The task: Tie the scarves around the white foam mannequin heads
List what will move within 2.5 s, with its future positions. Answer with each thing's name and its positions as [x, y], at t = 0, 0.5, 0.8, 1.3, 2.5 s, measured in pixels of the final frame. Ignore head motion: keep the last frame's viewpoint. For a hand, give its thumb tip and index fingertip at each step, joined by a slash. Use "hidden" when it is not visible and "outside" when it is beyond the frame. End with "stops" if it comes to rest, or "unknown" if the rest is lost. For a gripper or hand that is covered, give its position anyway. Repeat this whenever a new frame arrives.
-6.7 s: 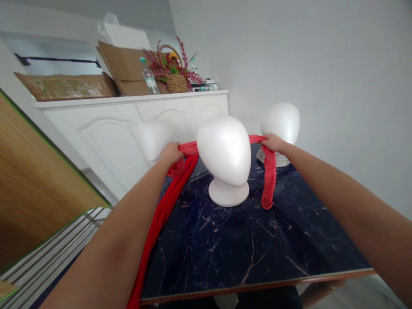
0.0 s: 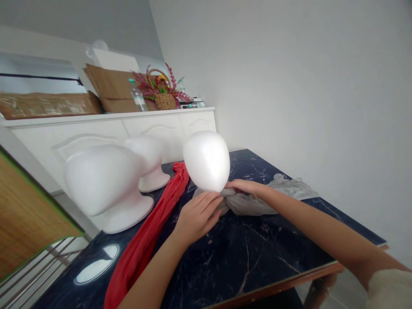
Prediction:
gray scarf: [248, 203] [241, 206] [238, 204] [234, 200] [233, 208]
left hand: [216, 211]/[222, 200] [224, 209]/[228, 193] [222, 209]/[225, 202] [219, 215]/[222, 215] [213, 218]/[216, 220]
right hand: [224, 186]/[231, 190] [228, 191]/[229, 191] [231, 187]/[230, 186] [224, 169]/[223, 170] [231, 187]/[231, 187]

